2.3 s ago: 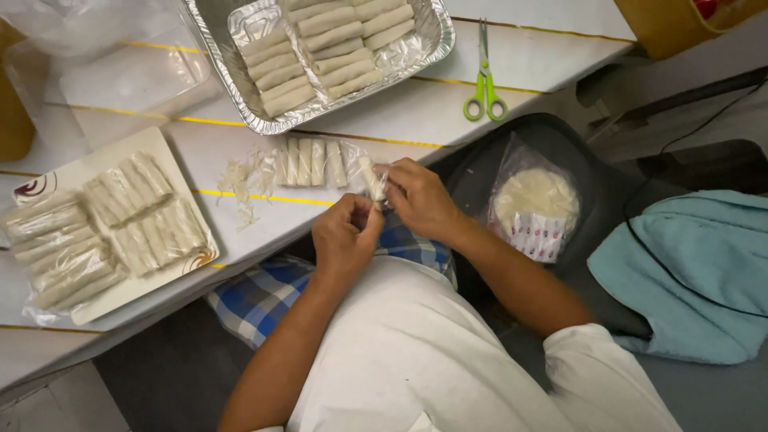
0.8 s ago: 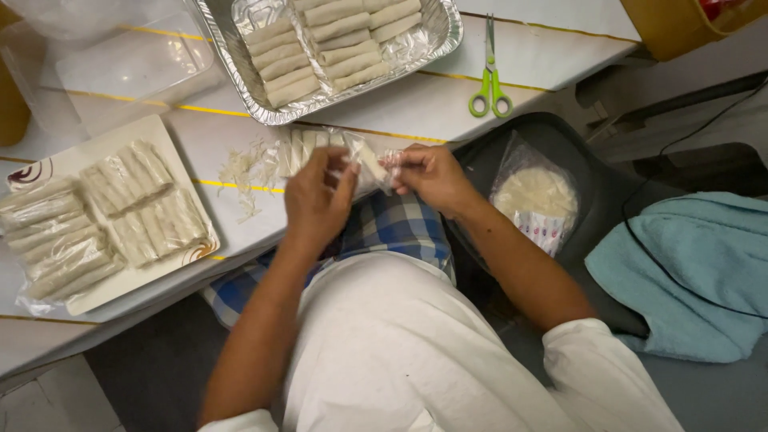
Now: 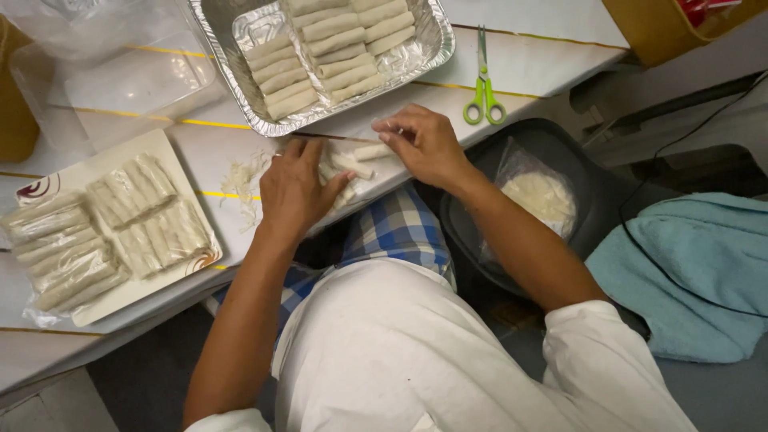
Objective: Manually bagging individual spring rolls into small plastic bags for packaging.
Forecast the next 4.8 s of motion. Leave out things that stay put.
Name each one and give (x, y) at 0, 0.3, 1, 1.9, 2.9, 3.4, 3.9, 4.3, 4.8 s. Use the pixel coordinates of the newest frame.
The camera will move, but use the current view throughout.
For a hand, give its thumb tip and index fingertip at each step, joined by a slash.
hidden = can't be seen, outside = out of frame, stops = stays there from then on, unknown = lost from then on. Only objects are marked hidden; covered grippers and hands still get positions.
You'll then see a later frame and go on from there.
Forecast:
clear plastic bag of spring rolls: (340, 164) (342, 186) (320, 192) (283, 165) (277, 172) (283, 176) (288, 173) (289, 193) (290, 200)
left hand: (349, 179)/(325, 144) (361, 176)/(339, 141) (326, 154)/(327, 147) (277, 122)/(269, 129) (266, 125)/(260, 134) (266, 129)/(259, 137) (277, 156)/(254, 121) (286, 162)/(275, 142) (279, 155)/(277, 153)
right hand: (381, 135)/(375, 126) (365, 126)/(352, 121) (323, 120)/(300, 119) (282, 90)/(293, 115) (293, 147)/(295, 137) (313, 152)/(293, 127) (289, 150)/(287, 130) (279, 163)/(274, 145) (267, 158)/(274, 155)

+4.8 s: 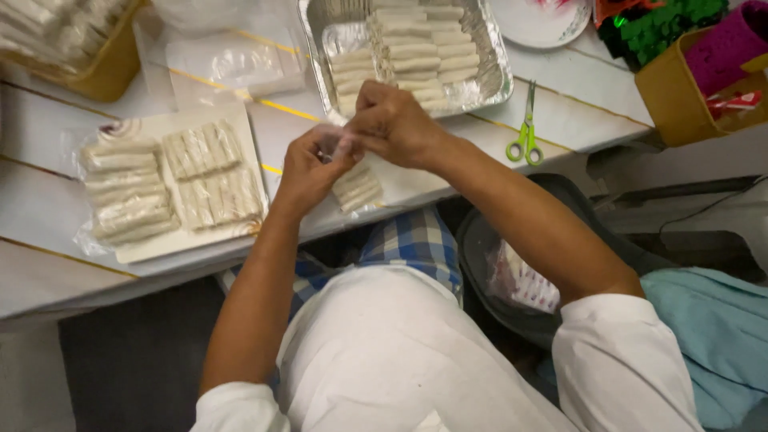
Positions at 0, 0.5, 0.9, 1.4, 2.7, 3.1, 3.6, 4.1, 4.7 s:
clear plastic bag of spring rolls: (355, 182) (348, 181) (351, 174) (385, 149) (415, 154) (421, 151) (421, 145) (417, 157) (418, 171)
left hand: (358, 141)/(354, 139) (345, 146)/(343, 146) (325, 114)/(338, 118) (334, 101)/(351, 101) (382, 115)/(382, 115) (427, 117)/(430, 111) (452, 104)/(443, 103) (470, 131)/(473, 136) (461, 150)/(459, 161)
right hand: (347, 141)/(353, 140) (344, 132)/(340, 132) (366, 140)/(371, 78) (378, 170)/(380, 145) (409, 161)/(416, 123) (434, 140)/(445, 102) (418, 147)/(444, 95) (397, 164)/(412, 167) (457, 174)/(474, 152)

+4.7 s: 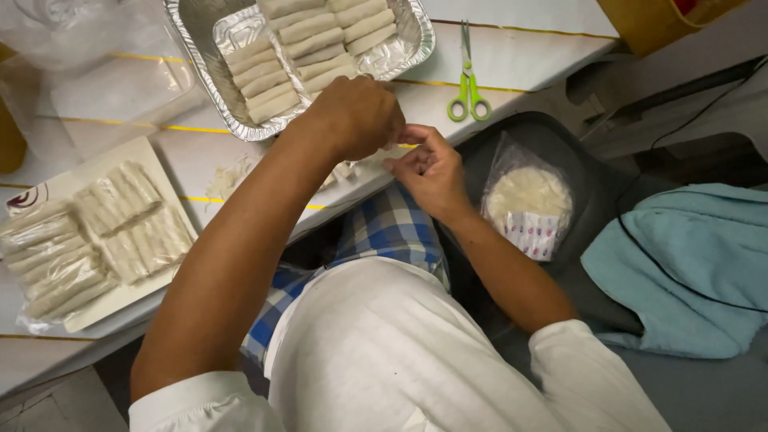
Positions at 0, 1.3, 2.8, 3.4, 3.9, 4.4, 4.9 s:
left hand: (383, 135)/(386, 146) (399, 144)/(414, 135) (408, 145)/(415, 154) (410, 152)/(419, 155) (390, 162)/(393, 127) (351, 191)/(317, 136) (352, 200)/(329, 144)
right hand: (384, 163)/(397, 133) (408, 160)/(411, 161) (408, 148)/(409, 149) (396, 160)/(407, 158) (383, 167)/(388, 160) (378, 181)/(381, 167) (366, 183)/(397, 174)

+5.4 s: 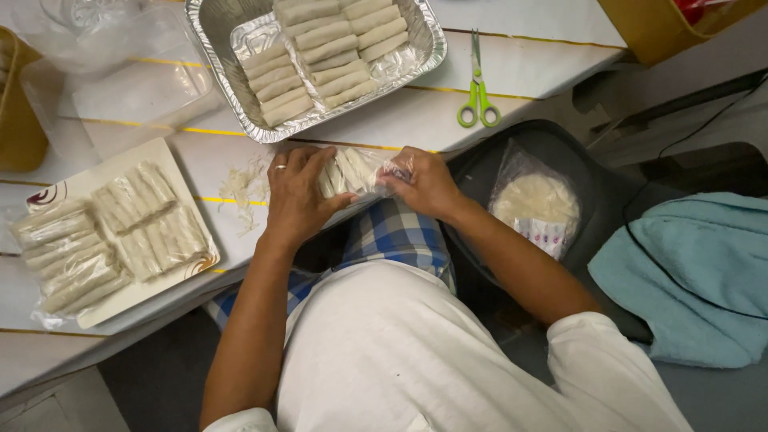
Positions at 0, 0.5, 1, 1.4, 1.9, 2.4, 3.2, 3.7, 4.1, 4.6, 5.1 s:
clear plastic bag of spring rolls: (340, 172) (338, 174) (345, 170) (342, 172) (338, 159) (342, 176) (338, 195) (339, 202) (322, 182) (307, 176) (326, 195)
left hand: (354, 200)/(334, 149) (363, 204)/(339, 145) (359, 195)/(353, 156) (360, 205)/(331, 141) (303, 185)/(280, 139) (315, 192)/(351, 159) (264, 225)/(326, 175) (343, 189)/(367, 182) (313, 157)/(327, 159) (301, 135)/(310, 141) (259, 150)/(285, 121)
right hand: (376, 181)/(389, 177) (387, 190)/(378, 182) (406, 174)/(398, 141) (387, 169)/(386, 170) (339, 146)/(352, 157) (359, 137)/(369, 143) (350, 120)/(332, 128) (308, 147)/(290, 142) (341, 126)/(330, 62) (303, 182)/(303, 167) (311, 134)/(292, 150)

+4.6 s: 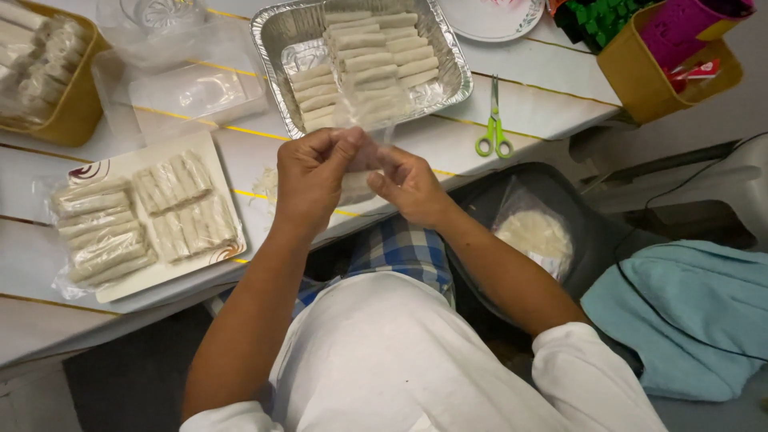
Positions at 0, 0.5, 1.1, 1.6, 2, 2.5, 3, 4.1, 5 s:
clear plastic bag of spring rolls: (358, 168) (368, 188) (369, 189) (371, 201) (362, 207) (367, 210) (366, 210) (282, 219) (177, 183)
left hand: (359, 131)/(364, 138) (321, 140)/(339, 121) (354, 173)/(364, 158) (354, 179)/(368, 174) (348, 184)/(331, 153) (347, 184)/(348, 177) (342, 184)/(342, 181) (249, 215)/(244, 202) (140, 179)/(101, 160)
right hand: (354, 172)/(354, 160) (372, 129)/(350, 142) (374, 126)/(359, 117) (373, 135)/(379, 92) (367, 169)/(374, 121) (364, 210)/(359, 213) (428, 185)/(399, 154) (249, 193)/(253, 202) (178, 156)/(179, 132)

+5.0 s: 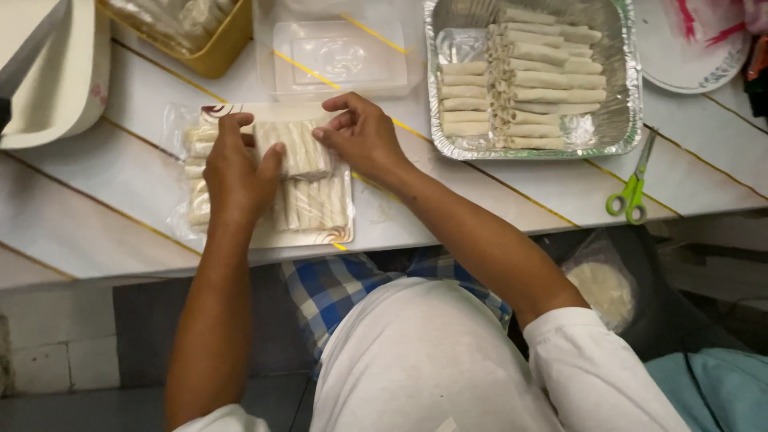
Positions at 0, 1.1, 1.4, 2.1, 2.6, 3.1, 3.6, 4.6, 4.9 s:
empty clear plastic bag: hidden hidden hidden hidden hidden hidden outside (472, 209) (460, 257)
left hand: (277, 148)/(248, 118) (375, 147)/(365, 124) outside outside outside outside outside (422, 177)/(404, 175) (438, 218)/(419, 191)
right hand: (322, 135)/(327, 108) (606, 108)/(614, 100) (596, 161)/(605, 150) (587, 162)/(599, 145) (587, 161)/(598, 144) (592, 160)/(601, 144) (603, 164)/(607, 156) (476, 239)/(479, 221) (481, 263)/(469, 246)

